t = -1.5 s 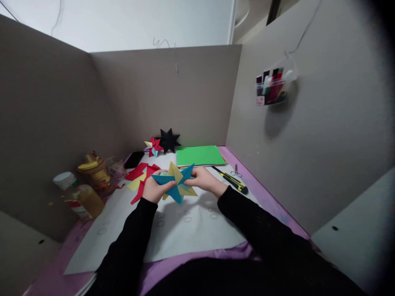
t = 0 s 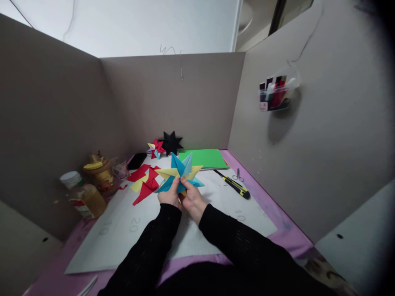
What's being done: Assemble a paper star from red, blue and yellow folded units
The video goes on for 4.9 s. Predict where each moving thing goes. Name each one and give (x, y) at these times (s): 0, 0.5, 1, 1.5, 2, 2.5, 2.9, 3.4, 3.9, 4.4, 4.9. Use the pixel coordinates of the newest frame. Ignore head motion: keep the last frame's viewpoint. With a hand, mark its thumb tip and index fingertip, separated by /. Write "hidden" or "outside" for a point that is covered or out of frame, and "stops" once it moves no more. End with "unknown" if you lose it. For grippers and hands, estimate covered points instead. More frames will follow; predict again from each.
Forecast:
blue and yellow paper star: (180, 175) (190, 172) (191, 171) (189, 172) (187, 174) (187, 174) (187, 174) (187, 174) (190, 172) (191, 171) (193, 170)
left hand: (178, 177)/(172, 176) (176, 180)/(164, 175) (179, 184)/(178, 181) (182, 185)/(181, 185) (182, 186)/(181, 180) (183, 188)/(179, 185) (182, 187)/(180, 182) (184, 188)/(179, 185) (177, 185)/(174, 188) (178, 185)/(172, 182) (178, 186)/(177, 182)
right hand: (182, 179)/(181, 176) (189, 173)/(189, 170) (191, 174)/(194, 167) (190, 175)/(194, 168) (187, 177)/(190, 171) (188, 178)/(190, 171) (188, 177)/(190, 171) (187, 178)/(189, 172) (190, 175)/(193, 170) stops

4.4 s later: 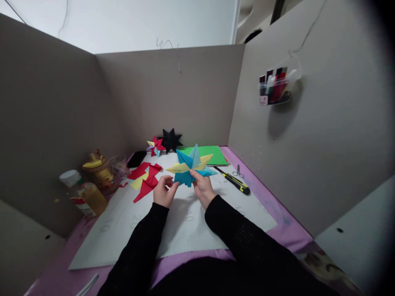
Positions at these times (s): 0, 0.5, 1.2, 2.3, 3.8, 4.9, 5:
blue and yellow paper star: (191, 168) (192, 167) (191, 168) (189, 169) (185, 172) stops
left hand: (177, 182)/(172, 180) (177, 183)/(177, 180) (183, 186)/(182, 175) (173, 181)/(174, 178) stops
right hand: (191, 171)/(194, 166) (192, 170)/(194, 166) (191, 171)/(194, 165) (188, 172)/(192, 164) (186, 174)/(187, 168) stops

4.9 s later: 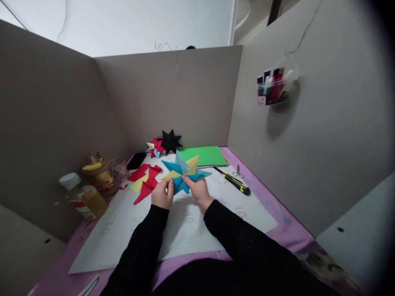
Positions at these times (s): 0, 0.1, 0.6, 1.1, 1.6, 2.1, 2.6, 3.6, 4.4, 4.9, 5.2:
blue and yellow paper star: (183, 174) (184, 173) (191, 168) (190, 169) (187, 171) (187, 172) (183, 174) (185, 174) stops
left hand: (172, 182)/(172, 181) (173, 182)/(173, 181) (175, 183)/(174, 181) (173, 180)/(171, 179) (172, 179)/(172, 183) (175, 181)/(173, 180) (172, 181)/(172, 180) (174, 182)/(173, 183) (173, 181)/(173, 186) (175, 183)/(174, 189) (174, 181)/(171, 190)
right hand: (184, 176)/(184, 172) (186, 175)/(187, 171) (190, 171)/(192, 168) (189, 173)/(190, 169) (188, 174)/(190, 168) (187, 175)/(189, 169) (184, 177)/(185, 171) (185, 177)/(185, 174) stops

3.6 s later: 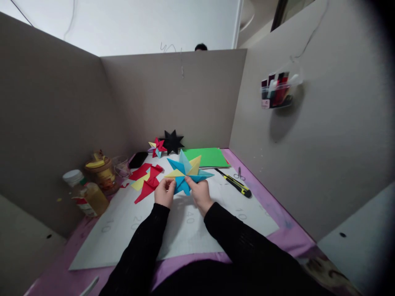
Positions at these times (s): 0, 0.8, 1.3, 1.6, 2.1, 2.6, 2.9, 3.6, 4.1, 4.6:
blue and yellow paper star: (186, 174) (186, 175) (190, 173) (188, 174) (182, 177) (183, 178) (180, 179) (175, 176) (181, 179) (189, 174)
left hand: (176, 182)/(175, 183) (175, 181)/(175, 185) (177, 183)/(176, 189) (176, 181)/(173, 190) (178, 182)/(175, 178) (178, 183)/(175, 178) (175, 181)/(172, 178) (169, 179)/(166, 177) (176, 182)/(174, 180) (178, 184)/(177, 185)

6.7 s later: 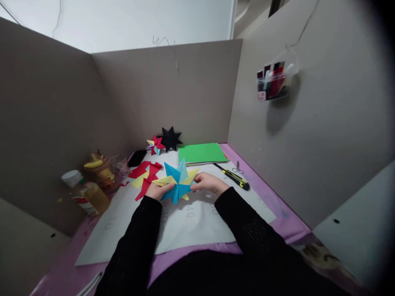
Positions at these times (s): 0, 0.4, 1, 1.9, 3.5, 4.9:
blue and yellow paper star: (178, 182) (178, 181) (175, 183) (192, 166) (193, 168) (191, 166)
red folded paper unit: (154, 169) (154, 169) (154, 169) (154, 169) (154, 157) (188, 179)
left hand: (175, 184)/(174, 180) (176, 185)/(175, 180) (174, 185)/(175, 180) (137, 172)/(136, 173) (156, 156)/(153, 157) (190, 181)/(189, 180)
right hand: (191, 189)/(189, 189) (188, 187)/(188, 189) (195, 189)/(185, 184) (198, 178)/(193, 167) (198, 180)/(194, 169) (192, 182)/(189, 170)

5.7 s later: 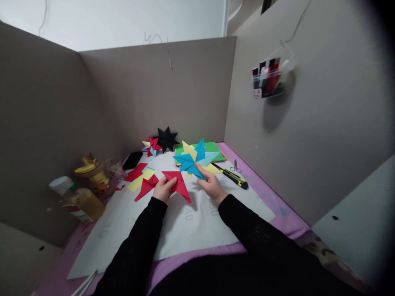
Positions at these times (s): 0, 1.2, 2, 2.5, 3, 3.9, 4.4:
blue and yellow paper star: (195, 161) (178, 169) (184, 173) (184, 174) (188, 169) stops
red folded paper unit: (177, 184) (171, 180) (174, 184) (173, 183) (167, 179) stops
left hand: (178, 178)/(175, 178) (169, 174)/(168, 175) (174, 178)/(172, 180) (172, 176)/(172, 176) (166, 173)/(162, 178) stops
right hand: (198, 180)/(194, 164) (194, 188)/(185, 173) (194, 194)/(182, 177) (189, 194)/(183, 177) (191, 190)/(187, 170) (192, 192)/(186, 171) (194, 194)/(185, 172)

